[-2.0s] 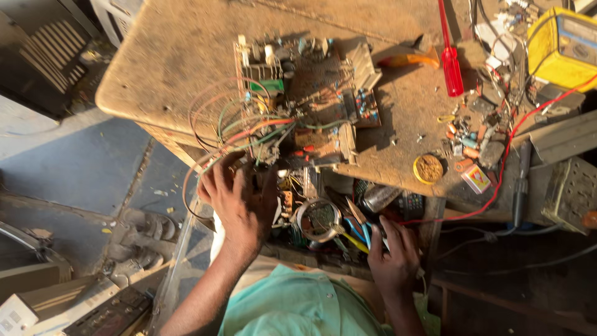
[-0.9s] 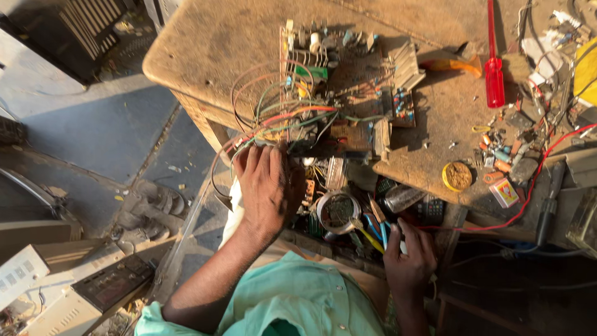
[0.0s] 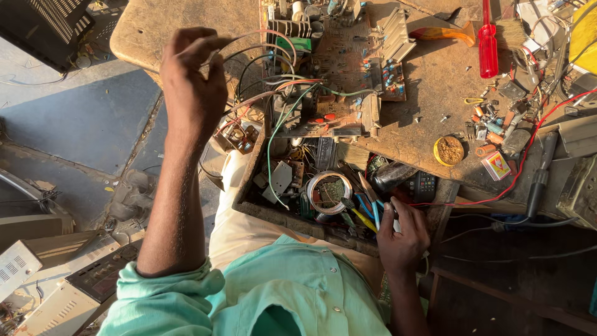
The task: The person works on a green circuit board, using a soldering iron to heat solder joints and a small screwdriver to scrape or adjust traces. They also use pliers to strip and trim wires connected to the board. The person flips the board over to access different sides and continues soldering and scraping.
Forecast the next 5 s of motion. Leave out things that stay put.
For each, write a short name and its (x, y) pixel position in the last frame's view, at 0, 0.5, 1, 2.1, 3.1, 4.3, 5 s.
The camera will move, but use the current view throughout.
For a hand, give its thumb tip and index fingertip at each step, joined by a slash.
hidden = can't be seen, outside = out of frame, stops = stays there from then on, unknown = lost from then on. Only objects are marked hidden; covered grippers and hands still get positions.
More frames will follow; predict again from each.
large green circuit board: (334, 70) (334, 70) (334, 70) (318, 99) (298, 86) (301, 76) (295, 85)
left hand: (221, 53)/(221, 38) (225, 87)/(239, 54) (291, 136)/(290, 105) (248, 142)/(241, 97) (227, 141)/(218, 101) (223, 130)/(215, 104) (223, 135)/(211, 105)
right hand: (390, 206)/(395, 198) (391, 207)/(399, 198) (386, 205)/(399, 194) (409, 124)/(425, 104) (348, 153)/(385, 97) (360, 147)/(383, 103) (350, 157)/(383, 103)

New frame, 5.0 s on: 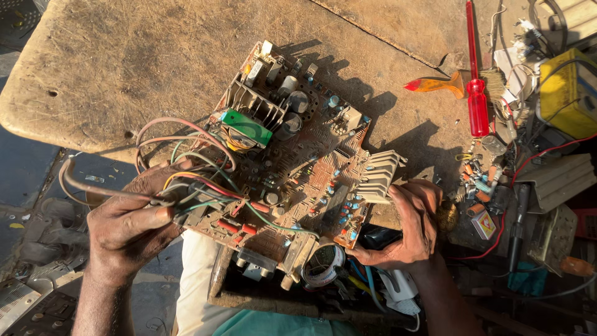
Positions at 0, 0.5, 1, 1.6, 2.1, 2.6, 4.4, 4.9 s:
large green circuit board: (285, 163) (283, 181) (280, 177) (283, 176) (283, 178) (286, 190) (391, 189) (350, 112)
left hand: (188, 230)/(170, 209) (183, 226)/(164, 194) (180, 226)/(160, 193) (184, 225)/(166, 191) (184, 229)/(164, 198) (188, 226)/(152, 208) (245, 156)/(204, 99) unknown
right hand: (350, 243)/(392, 188) (351, 271)/(407, 213) (350, 268)/(406, 211) (351, 267)/(405, 210) (349, 262)/(401, 207) (349, 266)/(397, 208) (491, 232)/(462, 217) (466, 114)/(443, 115)

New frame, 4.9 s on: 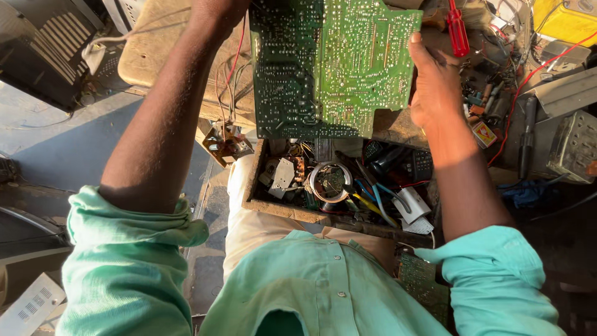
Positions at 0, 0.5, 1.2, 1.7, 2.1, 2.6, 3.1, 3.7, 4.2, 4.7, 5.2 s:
large green circuit board: (331, 61) (333, 68) (333, 77) (332, 74) (336, 84) (336, 80) (325, 76) (324, 80) stops
soldering iron: (527, 138) (527, 138) (527, 138) (527, 138) (527, 138) (522, 152) (541, 156) (505, 189) (422, 171) (414, 170) (399, 166)
right hand: (417, 34)/(406, 45) (413, 67)/(408, 76) (423, 88)/(423, 78) (421, 90)/(422, 80) (431, 99)/(443, 84) (512, 177)/(533, 174) (541, 180)/(543, 180) (527, 206)/(536, 197) (426, 179)/(441, 168) (420, 179)/(432, 170) (404, 188)/(405, 171)

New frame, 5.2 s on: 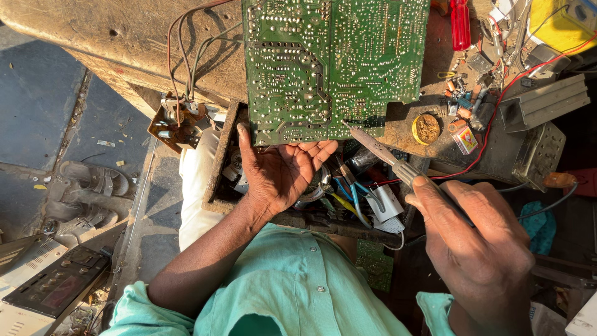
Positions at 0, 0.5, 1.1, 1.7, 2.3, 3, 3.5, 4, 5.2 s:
large green circuit board: (333, 62) (329, 63) (328, 62) (328, 61) (327, 59) (324, 93) stops
soldering iron: (408, 173) (404, 169) (398, 168) (395, 167) (398, 168) (537, 207) (527, 146) (502, 134) (498, 148)
blue-handled pliers: (352, 185) (352, 185) (352, 185) (352, 185) (352, 185) (352, 185) (352, 185) (352, 185) (365, 180)
left hand: (236, 128)/(303, 109) (232, 126)/(309, 113) (231, 127)/(308, 113) (230, 125)/(298, 111) (229, 122)/(300, 107) (233, 152)/(263, 144) (265, 151)/(257, 147) (273, 158)/(271, 161) (355, 288)/(355, 275)
right hand: (414, 200)/(424, 187) (410, 192)/(420, 170) (406, 194)/(410, 180) (401, 187)/(413, 171) (401, 185)/(412, 164) (541, 222)/(551, 219) (522, 157)/(533, 154) (489, 158)/(498, 148) (363, 196)/(366, 184)

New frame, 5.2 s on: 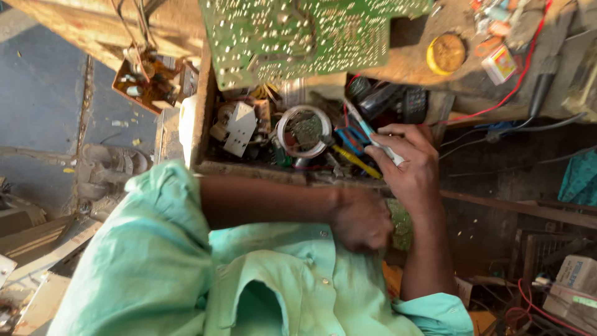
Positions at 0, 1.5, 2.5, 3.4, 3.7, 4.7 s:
blue-handled pliers: (368, 131) (372, 121) (325, 92) stops
yellow-handled tool: (354, 161) (354, 161) (354, 161) (354, 161) (354, 161) (329, 142)
left hand: (365, 252)/(366, 239) (366, 268)/(365, 247) (358, 266)/(360, 243) (362, 254)/(375, 242) (359, 246)/(364, 239) (354, 247)/(361, 245)
right hand: (369, 150)/(372, 136) (377, 151)/(384, 133) (405, 168)/(424, 150) (344, 142)/(343, 121) (338, 173)/(346, 133) (343, 171)/(349, 167)

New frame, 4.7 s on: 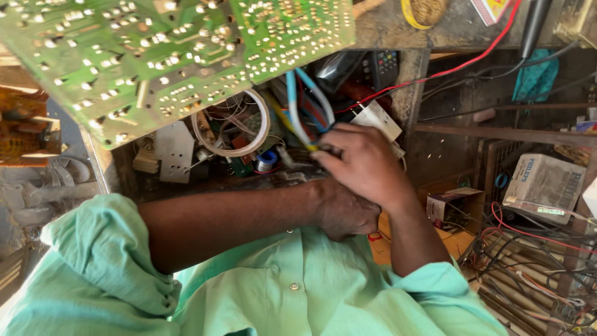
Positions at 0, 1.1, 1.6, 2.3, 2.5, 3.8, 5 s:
yellow-handled tool: (297, 133) (271, 153) stops
small green screwdriver: hidden hidden (435, 95) (354, 75) (352, 76) (353, 80) (351, 70)
left hand: (342, 228)/(349, 224) (348, 239)/(352, 227) (350, 246)/(355, 231) (354, 244)/(377, 227) (356, 244)/(380, 227) (350, 245)/(370, 231) (352, 249)/(380, 230)
right hand: (317, 156)/(323, 149) (347, 159)/(344, 144) (412, 93)/(422, 67) (324, 56)/(342, 47) (325, 55)/(340, 46) (322, 54)/(343, 45) (324, 48)/(340, 37)

